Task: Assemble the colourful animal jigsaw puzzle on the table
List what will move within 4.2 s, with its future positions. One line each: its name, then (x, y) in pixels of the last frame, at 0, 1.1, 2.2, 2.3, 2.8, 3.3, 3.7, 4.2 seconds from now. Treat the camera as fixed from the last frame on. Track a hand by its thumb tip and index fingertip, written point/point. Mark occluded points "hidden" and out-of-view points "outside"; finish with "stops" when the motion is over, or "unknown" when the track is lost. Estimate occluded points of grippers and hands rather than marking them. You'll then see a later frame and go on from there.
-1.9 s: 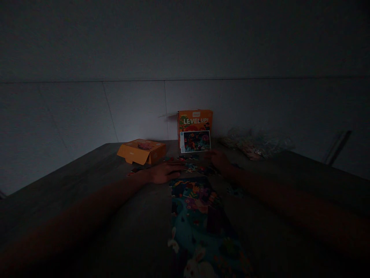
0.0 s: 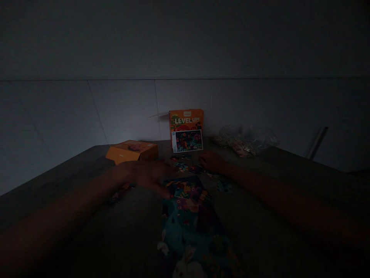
teal puzzle piece with orange plant: hidden (183, 190) (179, 204) (178, 207) (176, 218) (173, 220) (168, 236) (167, 257)
left hand: (171, 199)/(182, 176) (163, 223)/(170, 224) (160, 222)/(178, 205) (162, 225)/(180, 209) (168, 240)/(177, 221) (159, 235)/(176, 218) (155, 257)/(171, 233) outside/(175, 249)
right hand: (201, 159)/(200, 162) (196, 200)/(196, 197) (197, 224)/(179, 212) (200, 228)/(180, 218) (201, 239)/(178, 224) (198, 238)/(180, 231) (208, 254)/(182, 216) (212, 265)/(182, 220)

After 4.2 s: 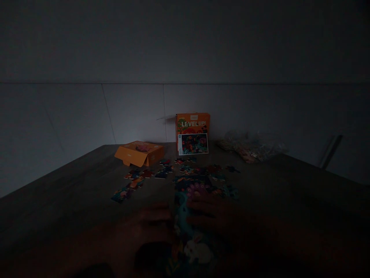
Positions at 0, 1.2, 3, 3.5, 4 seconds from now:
teal puzzle piece with orange plant: (173, 256) (176, 222) (186, 205) (186, 202) (191, 200)
dark puzzle pieces with pink flower: (121, 195) (121, 195) hidden (134, 227) hidden
puzzle piece with orange animal: (135, 184) (135, 184) (131, 191) (142, 193) (142, 192)
left hand: outside/(181, 249) (167, 238)/(174, 222) (127, 207)/(132, 207) (142, 222)/(144, 212) unknown
right hand: (218, 270)/(188, 221) (220, 273)/(188, 226) (207, 246)/(190, 213) (200, 229)/(190, 210) (199, 234)/(186, 210)

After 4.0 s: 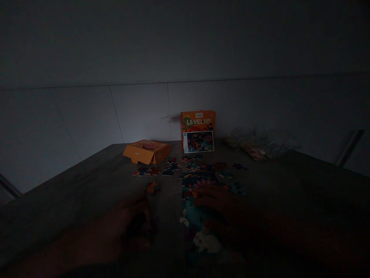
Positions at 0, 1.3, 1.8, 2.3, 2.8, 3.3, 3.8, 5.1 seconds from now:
teal puzzle piece with rabbit ears: (239, 189) (239, 189) (239, 189) (239, 189) (239, 189) hidden hidden (228, 170)
right hand: (208, 229)/(194, 206) (205, 203)/(201, 198) (204, 204)/(201, 200) (204, 206)/(201, 202) (206, 223)/(197, 211) (224, 179)/(223, 173) unknown

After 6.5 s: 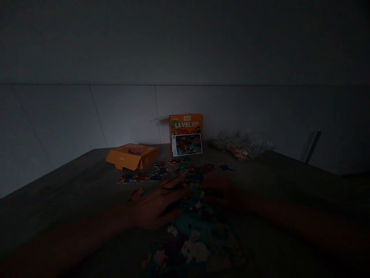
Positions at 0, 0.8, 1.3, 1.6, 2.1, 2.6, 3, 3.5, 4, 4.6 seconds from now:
teal puzzle piece with rabbit ears: (197, 198) (159, 215) (159, 215) (159, 219) (160, 219) (160, 220) (160, 227) (160, 223) (160, 224) (158, 226)
left hand: (179, 211)/(192, 192) (150, 221)/(166, 206) (145, 246)/(166, 225) (144, 268)/(168, 258) (135, 271)/(159, 248) outside/(153, 257) outside outside outside outside/(159, 273)
right hand: (205, 201)/(200, 193) (169, 208)/(167, 207) (167, 212)/(170, 216) (167, 216)/(174, 221) (168, 217)/(177, 222) (168, 218)/(175, 223) (168, 218)/(173, 223) (167, 210)/(175, 214) (167, 209)/(169, 213) (167, 214)/(169, 218)

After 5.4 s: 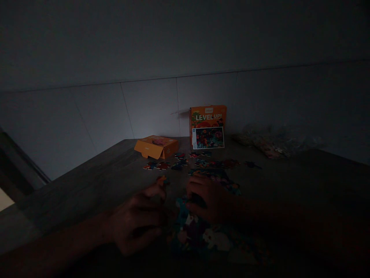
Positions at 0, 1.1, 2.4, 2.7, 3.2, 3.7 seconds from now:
teal puzzle piece with rabbit ears: (183, 207) (184, 211) (184, 210) (184, 210) (184, 210) (186, 216)
left hand: (161, 233)/(169, 237) (167, 249)/(186, 235) (168, 259)/(193, 237) (169, 260)/(195, 236) (168, 260)/(194, 236) (172, 253)/(194, 224)
right hand: (188, 205)/(191, 202) (187, 208)/(191, 205) (191, 205)/(191, 205) (193, 208)/(194, 210) (196, 221)/(202, 222) (198, 225)/(207, 225)

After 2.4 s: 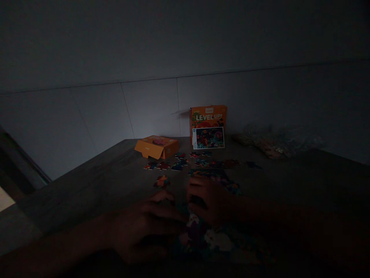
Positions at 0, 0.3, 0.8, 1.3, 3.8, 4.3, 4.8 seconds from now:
teal puzzle piece with orange plant: hidden hidden hidden hidden (211, 185) (211, 185) (201, 181)
left hand: (169, 259)/(194, 237) (170, 260)/(196, 236) (169, 260)/(195, 236) (173, 253)/(194, 224) (168, 242)/(196, 220) (168, 241)/(197, 221) (165, 246)/(191, 223)
right hand: (191, 205)/(191, 205) (194, 208)/(195, 210) (197, 221)/(203, 222) (199, 225)/(208, 225) unknown

